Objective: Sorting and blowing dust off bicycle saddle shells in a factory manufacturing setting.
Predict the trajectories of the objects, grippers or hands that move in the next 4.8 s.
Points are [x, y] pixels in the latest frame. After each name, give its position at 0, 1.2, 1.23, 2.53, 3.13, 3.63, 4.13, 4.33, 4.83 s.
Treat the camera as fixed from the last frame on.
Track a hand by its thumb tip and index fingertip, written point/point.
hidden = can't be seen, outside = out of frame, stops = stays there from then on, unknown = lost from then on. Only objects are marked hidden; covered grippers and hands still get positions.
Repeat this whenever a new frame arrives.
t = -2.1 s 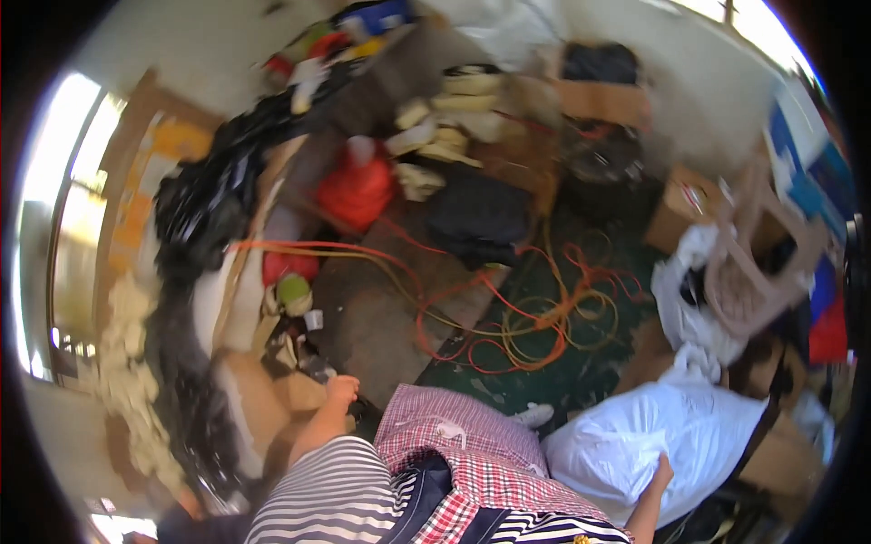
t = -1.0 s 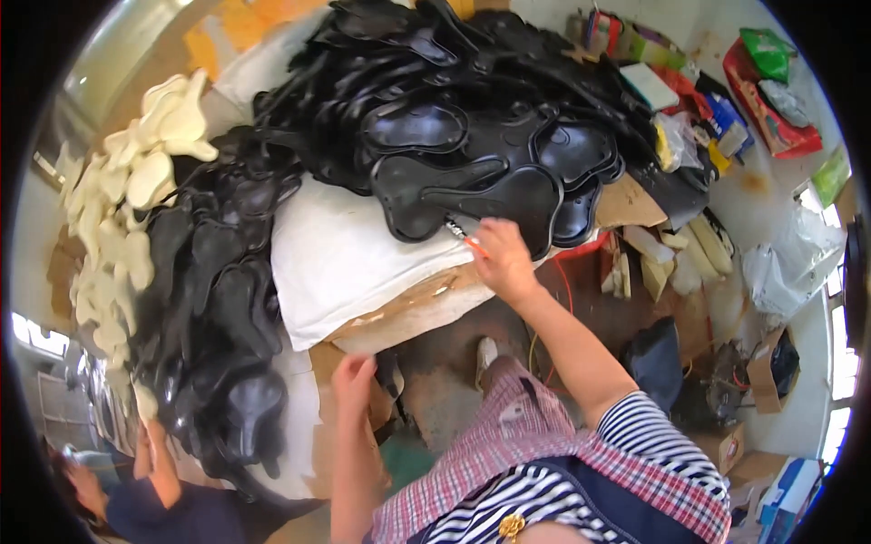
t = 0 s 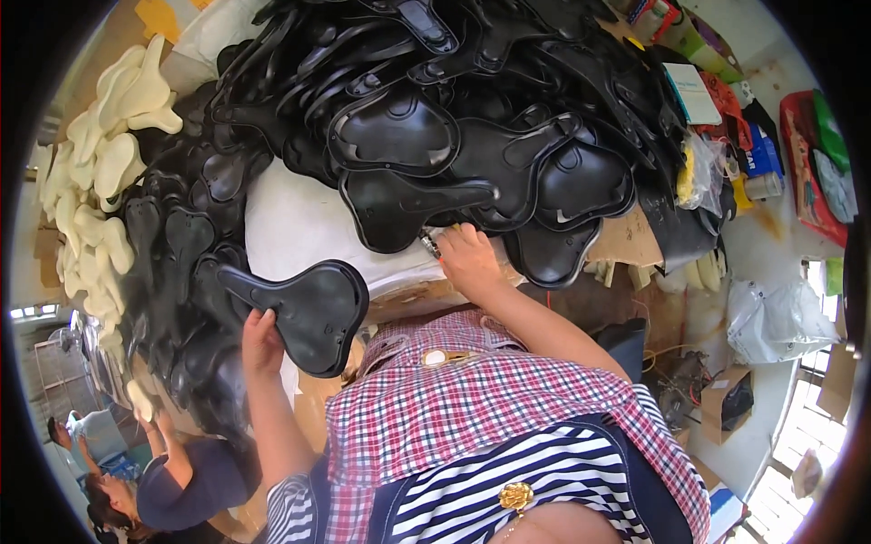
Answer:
metal spray gun with green collar: [430, 242] [355, 245] [354, 249] [434, 267] [253, 230] [257, 241] [230, 201] [241, 191] [264, 167]
black saddle shell: [308, 310] [307, 306] [308, 307] [273, 260] [243, 179] [206, 163] [111, 196] hidden hidden
black saddle shell: hidden hidden hidden hidden hidden hidden [238, 181] [131, 181] [129, 178]
left hand: [272, 310]/[276, 292] [272, 316]/[269, 295] [272, 316]/[270, 295] [245, 286]/[241, 249] [219, 192]/[223, 177] [171, 192]/[178, 178] [211, 190]/[211, 186] [112, 198]/[116, 193] [235, 100]/[225, 93]
right hand: [448, 259]/[445, 244] [407, 249]/[398, 240] [403, 255]/[396, 245] [466, 315]/[438, 240] [271, 266]/[260, 205] [278, 278]/[278, 224] [242, 236]/[245, 187] [251, 221]/[255, 178] [270, 198]/[279, 162]

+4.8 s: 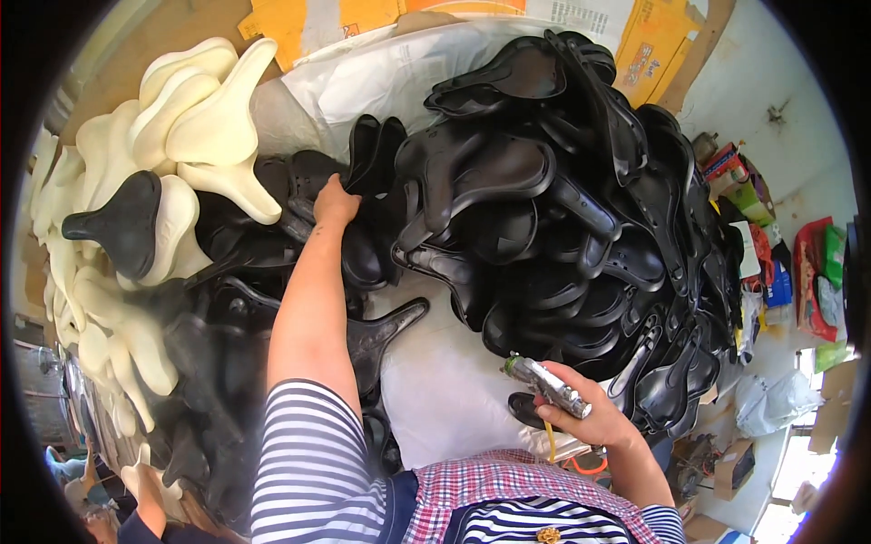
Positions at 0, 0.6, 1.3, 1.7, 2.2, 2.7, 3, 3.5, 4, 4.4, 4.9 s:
metal spray gun with green collar: [547, 385] [552, 416] [588, 476] [600, 480] [605, 463] [585, 483] [628, 471] [592, 460] [584, 462] [587, 467] [589, 469]
black saddle shell: [373, 158] [449, 364] [451, 478] [451, 478] [451, 478] [451, 478] [451, 478] [451, 478] hidden hidden hidden
black saddle shell: hidden hidden [389, 352] [342, 269] [151, 186] hidden hidden hidden hidden hidden hidden
black saddle shell: hidden hidden hidden hidden hidden [361, 329] [357, 332] [131, 364] hidden hidden hidden
black saddle shell: hidden hidden hidden hidden hidden hidden hidden [354, 290] [217, 326] hidden hidden
black saddle shell: hidden hidden hidden hidden hidden hidden hidden hidden hidden [303, 273] [342, 282]
black saddle shell: hidden hidden hidden hidden hidden hidden hidden hidden [377, 379] [377, 379] [443, 378]
left hand: [359, 194]/[340, 175] [407, 396]/[409, 355] [331, 328]/[322, 318] [289, 251]/[283, 241] [276, 266]/[283, 258] [307, 262]/[299, 252] [306, 269]/[296, 258] [373, 360]/[362, 357] [247, 378]/[250, 366] [290, 351]/[281, 334] [430, 363]/[409, 345]
right hand: [541, 414]/[539, 367] [546, 444]/[541, 399] [580, 509]/[582, 459] [592, 506]/[599, 467] [593, 493]/[601, 449] [582, 509]/[581, 465] [613, 507]/[629, 454] [584, 487]/[591, 442] [576, 490]/[577, 447] [578, 495]/[582, 452] [579, 497]/[588, 453]

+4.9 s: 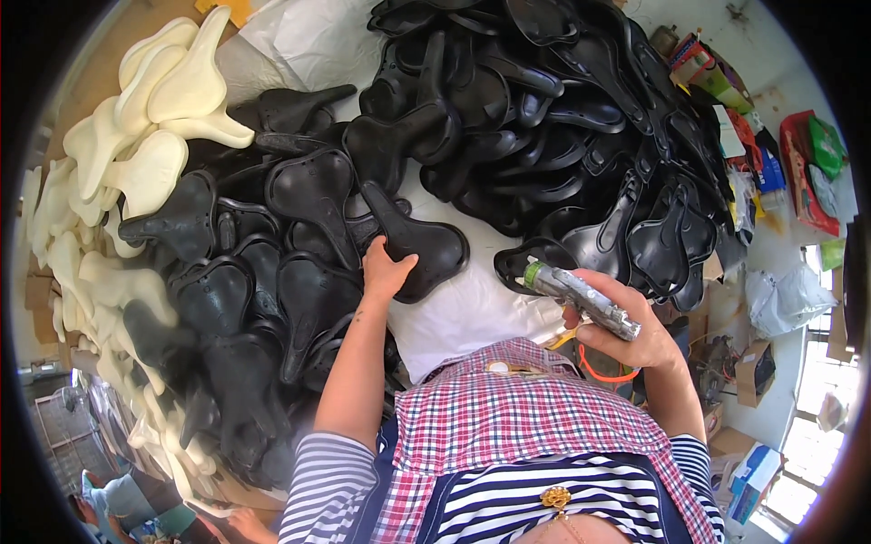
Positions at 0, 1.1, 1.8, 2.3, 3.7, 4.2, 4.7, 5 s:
metal spray gun with green collar: [578, 296] [582, 266] [554, 254] [566, 256] [528, 243] [565, 266] [587, 261] [573, 264]
black saddle shell: [416, 250] [138, 162] hidden hidden hidden hidden hidden hidden
black saddle shell: [385, 146] [389, 134] [393, 143] [355, 112] hidden hidden hidden hidden
black saddle shell: hidden hidden hidden hidden [288, 90] [225, 167] [202, 158] [202, 158]
black saddle shell: hidden hidden hidden hidden [428, 102] [428, 102] [413, 119] [399, 151]
left hand: [410, 253]/[387, 242] [391, 180]/[363, 151] [352, 146]/[365, 115] [318, 149]/[320, 133] [266, 153]/[263, 163] [226, 231]/[234, 224] [374, 139]/[378, 144] [366, 193]/[373, 194]
right hand: [578, 336]/[570, 274] [580, 312]/[573, 243] [549, 299]/[536, 228] [563, 300]/[552, 231] [533, 284]/[514, 219] [567, 308]/[556, 238] [580, 305]/[579, 235] [568, 309]/[564, 241]

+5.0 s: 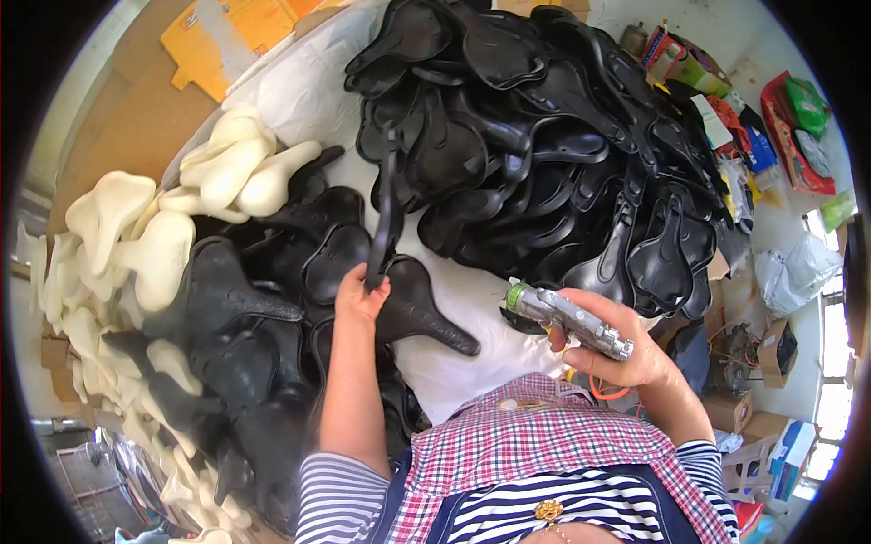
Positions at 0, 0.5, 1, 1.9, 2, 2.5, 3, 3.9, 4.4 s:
metal spray gun with green collar: [566, 318] [566, 343] [578, 317] [572, 333] [555, 332] [555, 339] [577, 301] [566, 263] [569, 283]
black saddle shell: [386, 218] [404, 228] [344, 262] hidden hidden hidden hidden hidden hidden
black saddle shell: hidden hidden [423, 176] [327, 281] [315, 282] [380, 261] [366, 275] [321, 208] [197, 241]
left hand: [363, 259]/[370, 258] [380, 273]/[370, 262] [344, 297]/[325, 289] [325, 297]/[329, 283] [357, 301]/[366, 292] [329, 287]/[328, 286] [333, 304]/[330, 300] [303, 244]/[303, 242] [212, 286]/[224, 266]
right hand: [567, 361]/[555, 298] [565, 386]/[551, 321] [580, 369]/[572, 291] [573, 377]/[558, 316] [560, 370]/[545, 311] [553, 374]/[539, 316] [574, 347]/[563, 283] [566, 312]/[554, 243] [569, 329]/[556, 265]

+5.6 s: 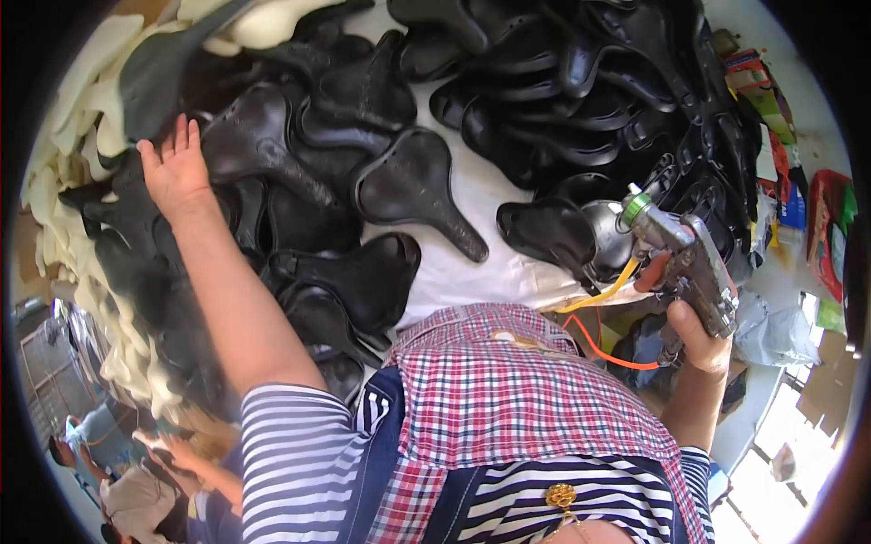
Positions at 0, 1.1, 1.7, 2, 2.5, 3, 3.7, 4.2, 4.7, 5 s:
metal spray gun with green collar: [678, 256] [601, 232] [586, 233] [626, 231] [632, 196] [591, 155] [608, 151] [607, 181] [616, 140] [600, 163]
black saddle shell: [415, 185] [407, 242] [88, 229] hidden hidden hidden hidden hidden hidden hidden
black saddle shell: hidden hidden hidden hidden [408, 66] [390, 70] [292, 2] [292, 2] [290, 3] hidden
black saddle shell: hidden hidden hidden hidden hidden hidden outside [368, 43] [368, 43] [409, 68]
left hand: [160, 131]/[171, 117] [370, 254]/[350, 231] [111, 244]/[84, 242] [288, 74]/[278, 70] [431, 52]/[394, 44] [416, 58]/[424, 62] [384, 1]/outside [286, 63]/[283, 61] [272, 40]/[261, 44] [376, 75]/[350, 48]
right hand: [672, 314]/[673, 229] [599, 274]/[591, 206] [585, 273]/[582, 207] [616, 272]/[619, 206] [622, 235]/[627, 174] [583, 190]/[581, 131] [600, 193]/[599, 128] [603, 229]/[602, 154] [604, 196]/[600, 113] [596, 215]/[589, 132]

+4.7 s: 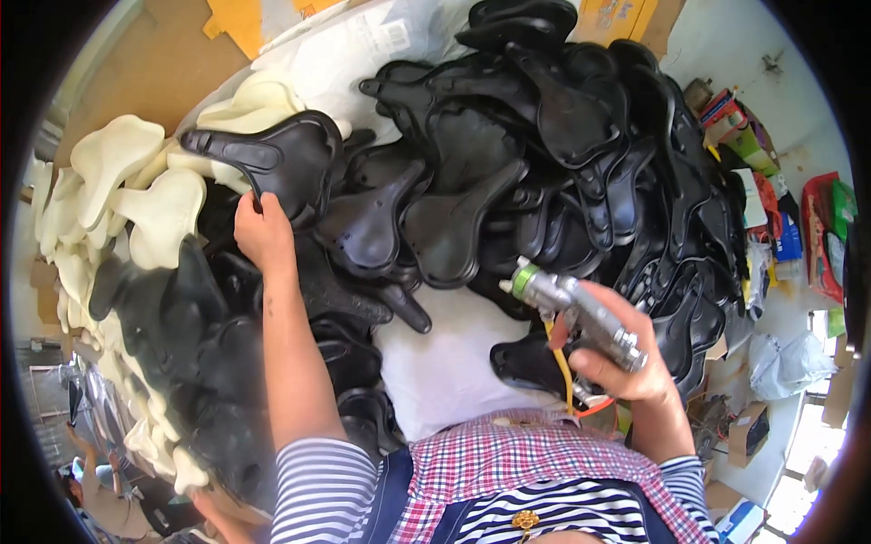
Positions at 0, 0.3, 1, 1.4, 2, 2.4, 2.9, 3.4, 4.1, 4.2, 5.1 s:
metal spray gun with green collar: [577, 313] [563, 339] [598, 388] [607, 413] [596, 353] [514, 307] [485, 298] [454, 324] [399, 331] [403, 326] [376, 322]
black saddle shell: [367, 223] [399, 234] [368, 242] stops
black saddle shell: [449, 231] [449, 231] [479, 305] [386, 300] [77, 276] hidden hidden hidden hidden hidden hidden
bunch of cream foam saddle pads: [255, 105] [255, 105] [255, 105] [255, 105] [255, 105] [236, 126] [220, 138] [100, 298] [107, 358] [107, 358] hidden
cream foam saddle pad: hidden hidden hidden hidden hidden hidden hidden [136, 193] [132, 190] [135, 189] [92, 340]
left hand: [272, 197]/[262, 198] [370, 236]/[344, 209] [450, 296]/[424, 268] [358, 289]/[352, 280] [163, 261]/[154, 252] [207, 146]/[214, 163] [202, 153]/[209, 160] [79, 327]/[86, 310] [167, 192]/[134, 179] [168, 197]/[135, 177] [96, 355]/[93, 357]
right hand: [567, 366]/[563, 288] [558, 385]/[554, 309] [588, 426]/[592, 362] [602, 443]/[601, 391] [586, 395]/[582, 330] [512, 342]/[501, 294] [487, 329]/[477, 289] [456, 358]/[445, 311] [401, 365]/[392, 317] [402, 362]/[392, 315] [375, 353]/[372, 312]

